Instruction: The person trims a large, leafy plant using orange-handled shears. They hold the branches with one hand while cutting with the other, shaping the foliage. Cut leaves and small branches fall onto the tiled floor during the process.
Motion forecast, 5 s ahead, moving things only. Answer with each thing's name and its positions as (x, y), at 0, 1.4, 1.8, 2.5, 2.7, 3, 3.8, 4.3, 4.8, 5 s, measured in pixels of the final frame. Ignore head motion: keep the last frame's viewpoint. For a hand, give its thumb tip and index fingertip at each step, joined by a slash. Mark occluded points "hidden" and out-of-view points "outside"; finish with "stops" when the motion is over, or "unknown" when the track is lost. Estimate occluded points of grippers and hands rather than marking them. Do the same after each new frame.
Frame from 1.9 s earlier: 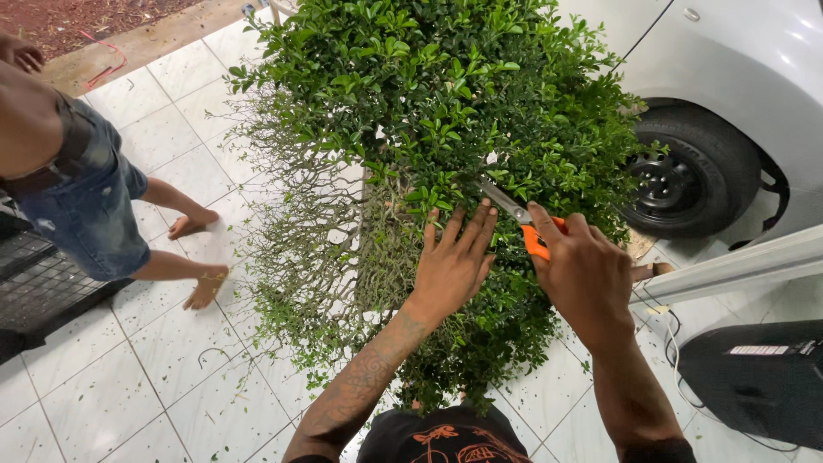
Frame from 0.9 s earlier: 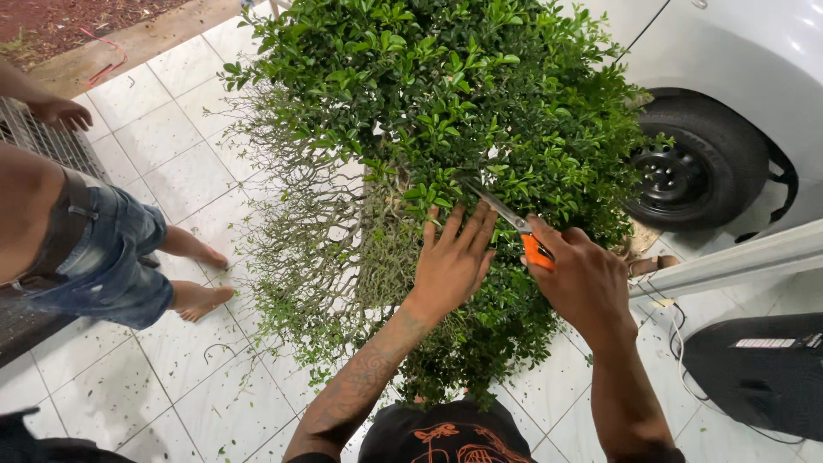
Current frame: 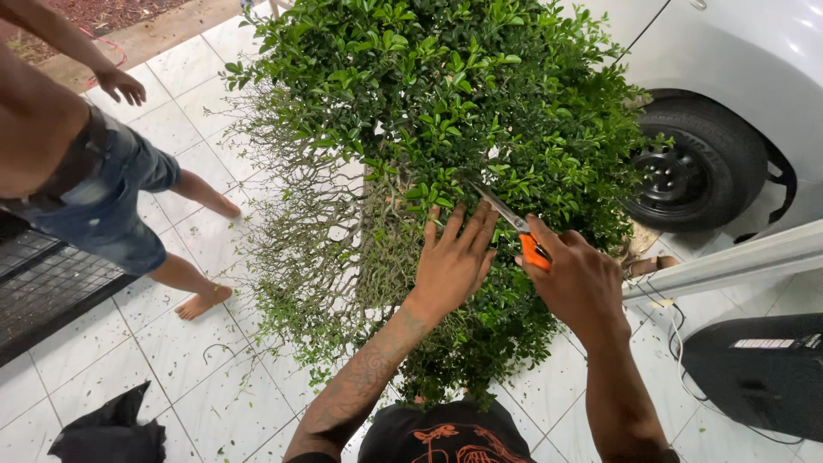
orange-handled shears: (522, 226) (523, 213) (543, 231) (535, 239) (527, 230) (534, 239) (552, 276) (551, 248) (528, 235) (525, 235)
left hand: (494, 248)/(494, 210) (491, 247)/(495, 209) (491, 246)/(492, 206) (489, 246)/(493, 212) (489, 245)/(493, 208) (488, 244)/(492, 207) (487, 260)/(482, 257) (492, 236)/(490, 198) (490, 239)/(485, 207) (489, 238)/(485, 207)
right hand: (527, 261)/(532, 218) (547, 249)/(532, 200) (553, 267)/(550, 225) (547, 275)/(544, 229) (528, 265)/(534, 222) (533, 272)/(542, 231) (565, 314)/(556, 267) (555, 278)/(559, 238) (526, 267)/(531, 227) (522, 268)/(530, 233)

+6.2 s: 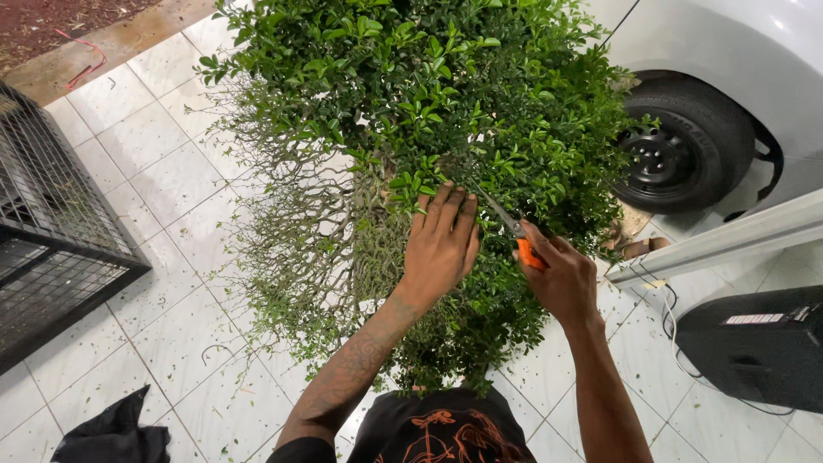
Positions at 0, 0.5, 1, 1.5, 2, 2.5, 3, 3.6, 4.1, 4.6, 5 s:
orange-handled shears: (516, 229) (534, 226) (528, 221) (534, 225) (537, 226) (531, 220) (532, 221) (519, 215) (520, 211) (521, 218) (516, 212)
right hand: (515, 256)/(521, 225) (544, 252)/(542, 216) (539, 247)/(534, 211) (545, 252)/(542, 213) (546, 258)/(544, 219) (542, 252)/(539, 209) (544, 253)/(538, 211) (522, 235)/(524, 199) (522, 240)/(523, 205) stops

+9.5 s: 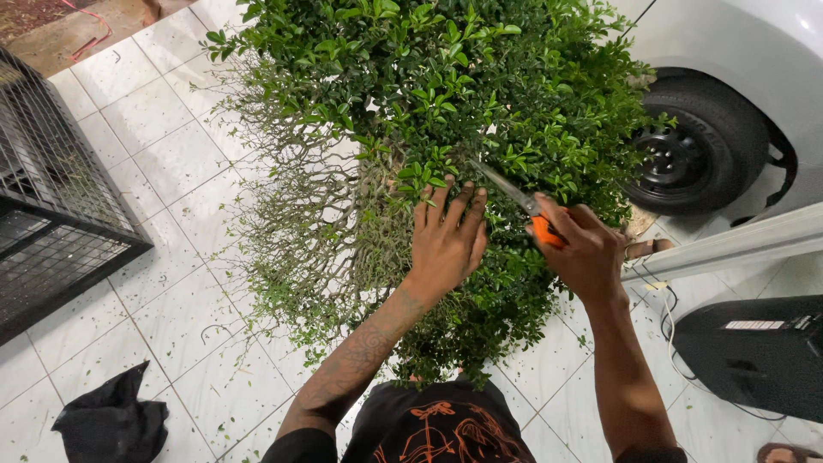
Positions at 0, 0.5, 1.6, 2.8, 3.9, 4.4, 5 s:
right hand: (534, 226)/(535, 198) (554, 231)/(544, 200) (558, 228)/(542, 193) (556, 197)/(548, 180) (544, 210)/(535, 195) (554, 208)/(544, 196) (564, 216)/(553, 196)

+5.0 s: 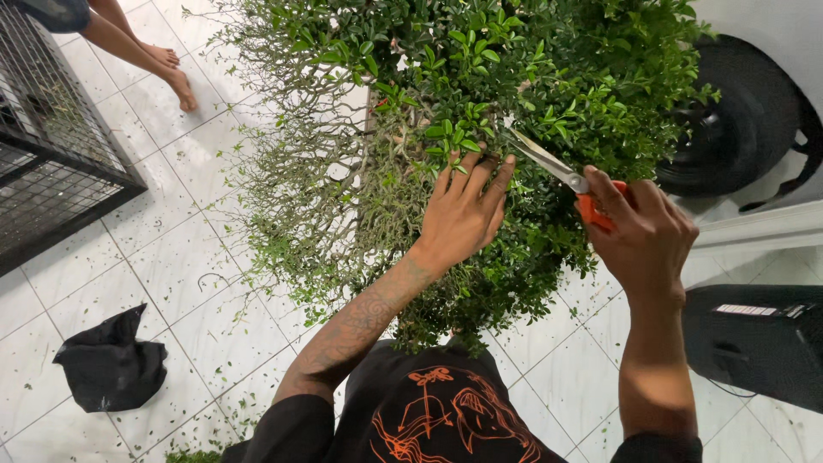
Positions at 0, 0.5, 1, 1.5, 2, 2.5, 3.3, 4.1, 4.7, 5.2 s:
orange-handled shears: (577, 183) (570, 188) (566, 173) (565, 161) (578, 171) (576, 202) (564, 191) (552, 183) (584, 192) (604, 240)
left hand: (505, 199)/(510, 160) (507, 197)/(510, 161) (508, 196)/(511, 160) (507, 196)/(515, 161) (511, 194)/(520, 160) (518, 192)/(520, 157) (517, 195)/(520, 159) (517, 197)/(517, 164) (516, 194)/(517, 162) (524, 193)/(537, 133)
right hand: (596, 192)/(590, 170) (582, 204)/(579, 179) (600, 185)/(576, 163) (606, 166)/(576, 145) (598, 180)/(594, 157) (575, 228)/(592, 194) (550, 218)/(573, 184) (537, 214)/(562, 175) (555, 222)/(592, 185) (583, 277)/(617, 235)

